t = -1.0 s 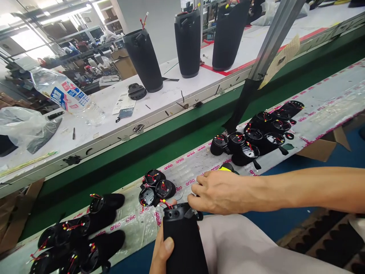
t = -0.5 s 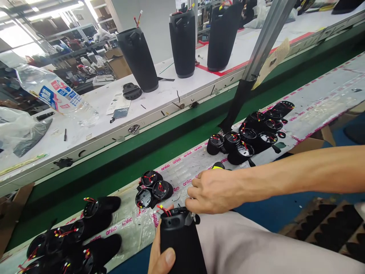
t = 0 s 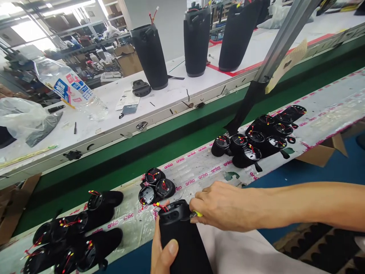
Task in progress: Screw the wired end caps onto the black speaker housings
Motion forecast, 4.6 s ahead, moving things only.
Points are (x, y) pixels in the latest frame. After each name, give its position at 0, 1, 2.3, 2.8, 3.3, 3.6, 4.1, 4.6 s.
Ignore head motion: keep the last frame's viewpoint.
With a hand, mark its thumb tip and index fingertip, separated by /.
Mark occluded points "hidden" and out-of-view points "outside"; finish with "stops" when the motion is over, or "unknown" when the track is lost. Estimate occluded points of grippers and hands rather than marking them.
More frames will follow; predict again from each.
yellow and black utility knife: (208, 210) (221, 207) (196, 195) (214, 202) (217, 204) (216, 202) (216, 200) (211, 213)
left hand: (168, 237)/(162, 206) (181, 238)/(164, 216) (171, 224)/(174, 200) (178, 227)/(172, 200) unknown
right hand: (193, 221)/(200, 210) (218, 217)/(215, 224) (188, 208)/(187, 191) (195, 223)/(201, 211) (197, 218)/(203, 215) (206, 209)/(206, 215) (206, 215)/(204, 215) (193, 221)/(196, 212)

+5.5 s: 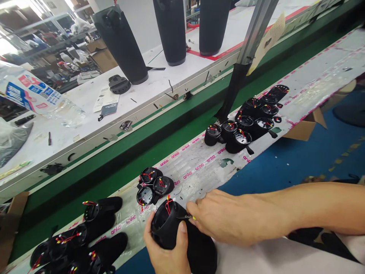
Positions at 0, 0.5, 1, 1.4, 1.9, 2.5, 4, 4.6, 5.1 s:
black speaker housing with wires: (184, 236) (177, 235) (183, 238) (183, 238) (183, 240) (178, 238) (187, 240) (188, 240) (188, 206)
yellow and black utility knife: (203, 217) (202, 214) (200, 218) (199, 217) (200, 215) (201, 212) (205, 199) (206, 194) (219, 201)
left hand: (176, 216)/(152, 213) (179, 213)/(146, 217) (163, 222)/(151, 211) (171, 221)/(152, 212) (171, 219)/(152, 213) (173, 218)/(146, 217) (172, 215)/(161, 204) (177, 215)/(162, 207) (183, 195)/(165, 186)
right hand: (198, 223)/(203, 224) (206, 223)/(200, 224) (190, 223)/(198, 220) (195, 217)/(195, 222) (202, 218)/(200, 225) (201, 219)/(197, 224) (196, 202)/(194, 207) (196, 202)/(196, 205) (210, 199)/(212, 195)

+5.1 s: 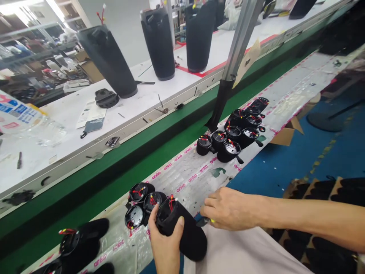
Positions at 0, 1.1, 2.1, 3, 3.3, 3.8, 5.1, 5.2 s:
black speaker housing with wires: (181, 228) (159, 179) stops
black speaker housing with wires: (204, 145) (193, 156) (192, 252) (193, 255) (193, 256) (194, 258) stops
yellow and black utility knife: (213, 220) (210, 139) (210, 220) (211, 221) (212, 222) (216, 214) stops
left hand: (175, 216)/(156, 206) (164, 169)/(148, 164) (190, 232)/(170, 208) (191, 234)/(168, 210) (192, 234)/(169, 211) (193, 233)/(170, 213) (192, 232)/(168, 216) (191, 232)/(167, 216)
right hand: (204, 219)/(206, 213) (205, 148)/(209, 146) (200, 227)/(204, 219) (202, 229)/(206, 224) (201, 228)/(206, 225) (208, 221)/(209, 223) (207, 225)/(206, 226) (204, 227)/(204, 225)

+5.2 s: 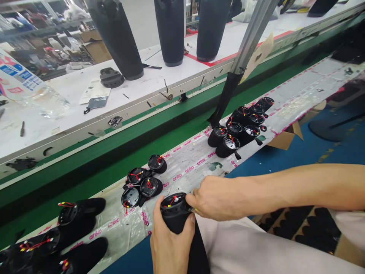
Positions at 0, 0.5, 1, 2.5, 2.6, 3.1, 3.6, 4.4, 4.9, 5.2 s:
yellow and black utility knife: (208, 199) (196, 199) (205, 181) (195, 202) (195, 205) (197, 203) (199, 202) (193, 203) stops
left hand: (184, 210)/(163, 196) (175, 211)/(163, 198) (178, 211)/(172, 198) (176, 214)/(172, 198) (177, 214)/(173, 199) (180, 214)/(172, 199) (183, 212)/(170, 200) (172, 216)/(164, 196) (176, 217)/(168, 200) (176, 218)/(165, 201)
right hand: (196, 208)/(196, 207) (199, 196)/(194, 197) (196, 190)/(192, 192) (190, 208)/(194, 204) (189, 210)/(193, 205) (189, 210)/(194, 205) (190, 209)/(195, 204) (185, 212)/(192, 204) (185, 211)/(192, 203) (186, 208)/(192, 204)

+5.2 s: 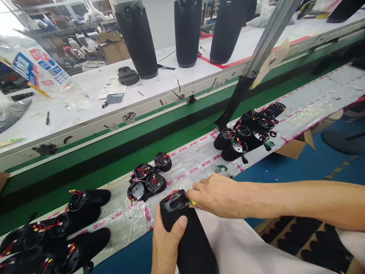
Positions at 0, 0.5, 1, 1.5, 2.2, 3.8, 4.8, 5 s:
yellow and black utility knife: (200, 200) (203, 202) (204, 200) (208, 192) (211, 190) (193, 193) (197, 200) (198, 201)
left hand: (183, 211)/(171, 196) (185, 215)/(165, 193) (186, 212)/(167, 195) (181, 210)/(165, 195) (180, 205)/(163, 196) (174, 208)/(164, 193) (178, 211)/(167, 192) (179, 212)/(166, 192)
right hand: (192, 204)/(197, 201) (199, 198)/(198, 201) (201, 199)/(199, 202) (196, 198)/(196, 199) (202, 195)/(197, 198) (183, 200)/(185, 195) (187, 206)/(192, 198) (188, 207)/(192, 198)

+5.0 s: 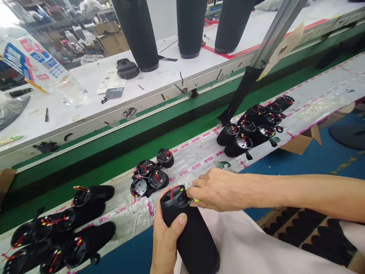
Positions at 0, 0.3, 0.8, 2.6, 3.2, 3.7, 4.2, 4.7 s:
yellow and black utility knife: (201, 198) (202, 197) (206, 192) (211, 190) (208, 187) (202, 192) (200, 191) (197, 190)
left hand: (182, 210)/(169, 189) (184, 209)/(170, 190) (187, 209)/(168, 191) (180, 208)/(164, 193) (184, 209)/(166, 193) (183, 204)/(169, 190) (184, 200)/(172, 189) (178, 201)/(170, 186)
right hand: (191, 204)/(195, 195) (194, 203)/(197, 195) (201, 193)/(200, 195) (201, 192)/(198, 196) (199, 190)/(199, 194) (192, 201)/(193, 191) (193, 199)/(196, 192) (188, 198)/(190, 192)

